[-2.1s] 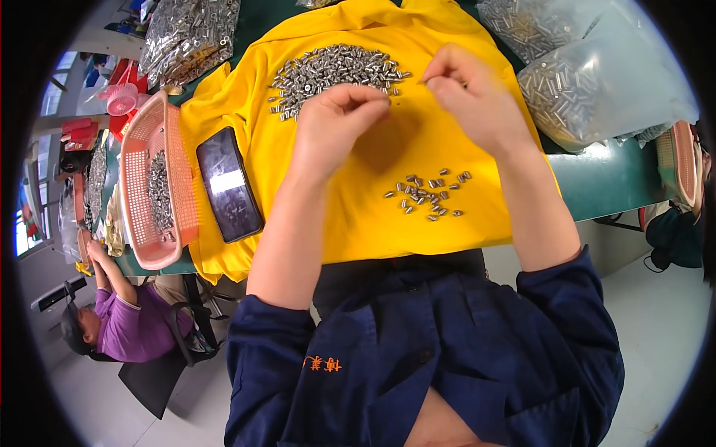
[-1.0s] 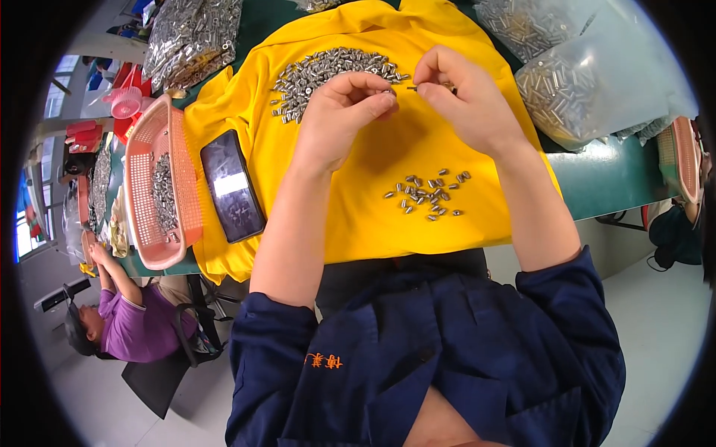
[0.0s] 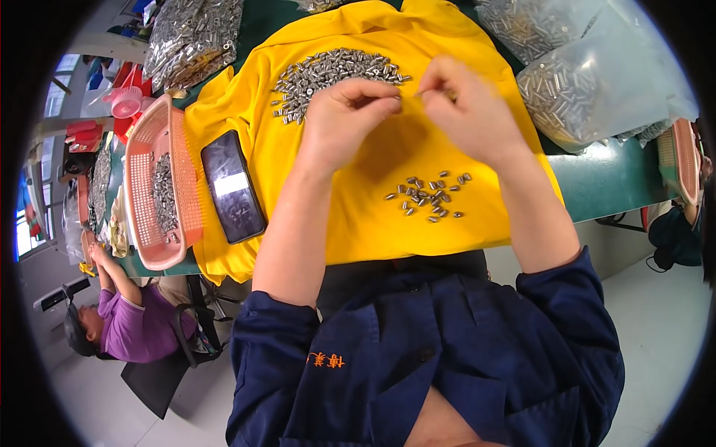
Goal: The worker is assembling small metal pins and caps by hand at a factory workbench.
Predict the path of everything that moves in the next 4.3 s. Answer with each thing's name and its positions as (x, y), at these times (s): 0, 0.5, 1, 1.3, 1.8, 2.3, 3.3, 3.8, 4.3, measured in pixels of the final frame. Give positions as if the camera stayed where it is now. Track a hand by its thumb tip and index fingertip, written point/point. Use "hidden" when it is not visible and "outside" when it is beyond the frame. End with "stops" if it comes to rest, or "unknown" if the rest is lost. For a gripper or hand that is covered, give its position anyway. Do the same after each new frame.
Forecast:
thin metal pin tool with brass handle: (437, 94) (433, 101) (425, 101) (485, 62) (469, 63) (439, 79) (426, 104) (429, 92) (431, 93)
small silver metal cap: (397, 98) (404, 102) (401, 104) (350, 79) hidden hidden hidden hidden hidden
left hand: (388, 101)/(390, 91) (395, 105)/(398, 94) (399, 109)/(398, 98) (359, 77)/(360, 73) (395, 8)/outside (374, 91)/(379, 82) (399, 108)/(400, 100) (385, 100)/(391, 87) (386, 97)/(391, 87)
right hand: (432, 93)/(432, 86) (422, 102)/(423, 94) (414, 103)/(418, 95) (463, 66)/(466, 61) (459, 63)/(466, 58) (432, 78)/(439, 74) (420, 109)/(423, 101) (422, 93)/(424, 87) (422, 97)/(422, 91)

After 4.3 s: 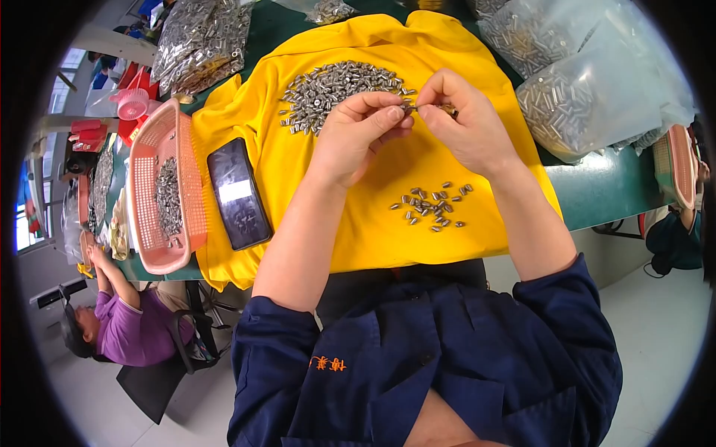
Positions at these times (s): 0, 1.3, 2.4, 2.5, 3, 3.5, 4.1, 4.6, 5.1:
thin metal pin tool with brass handle: (435, 107) (435, 111) (457, 82) (455, 86) (437, 105) (435, 109) (430, 111) (462, 87) (436, 105)
small silver metal cap: hidden hidden hidden (412, 93) (409, 110) (410, 111) (411, 111) (357, 97) (397, 104)
left hand: (392, 110)/(396, 100) (395, 115)/(400, 105) (408, 102)/(406, 99) (405, 102)/(407, 99) (397, 108)/(404, 100) (401, 109)/(408, 100) (402, 111)/(409, 101) (366, 99)/(370, 88) (393, 106)/(401, 96)
right hand: (426, 111)/(426, 105) (424, 115)/(423, 110) (449, 79)/(449, 77) (445, 84)/(446, 82) (425, 105)/(428, 103) (426, 113)/(427, 108) (422, 115)/(425, 108) (445, 94)/(446, 88) (429, 108)/(430, 102)

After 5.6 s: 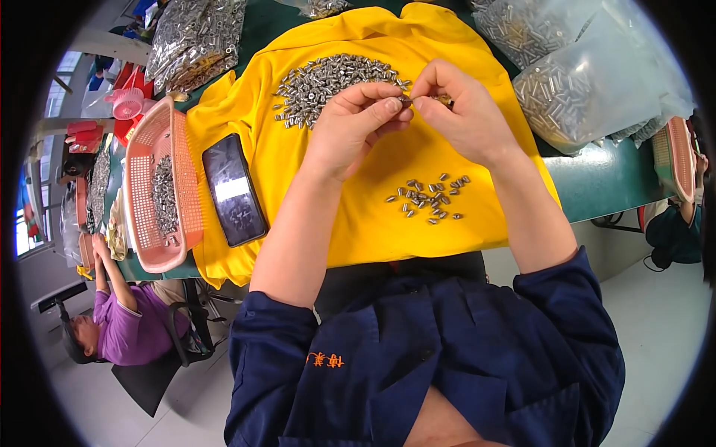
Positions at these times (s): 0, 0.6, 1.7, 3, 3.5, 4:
small silver metal cap: (404, 102) (402, 97) (373, 84) (403, 111) (376, 102) (386, 94)
left hand: (391, 102)/(398, 91) (390, 97)/(394, 90) (370, 88)/(370, 78) (398, 116)/(398, 106) (377, 105)/(378, 96) (379, 100)/(384, 88)

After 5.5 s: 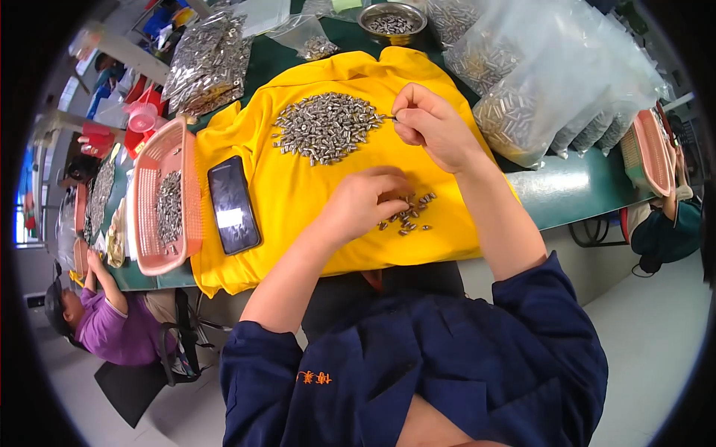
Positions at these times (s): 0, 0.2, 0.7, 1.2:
thin metal pin tool with brass handle: (406, 118) (397, 144) (384, 175) (378, 163)
left hand: (397, 192)/(401, 179) (374, 155)/(372, 137) (289, 224)/(295, 224) (280, 299)/(285, 293)
right hand: (400, 115)/(401, 112) (395, 140)/(395, 135) (381, 173)/(381, 164) (377, 166)/(374, 157)

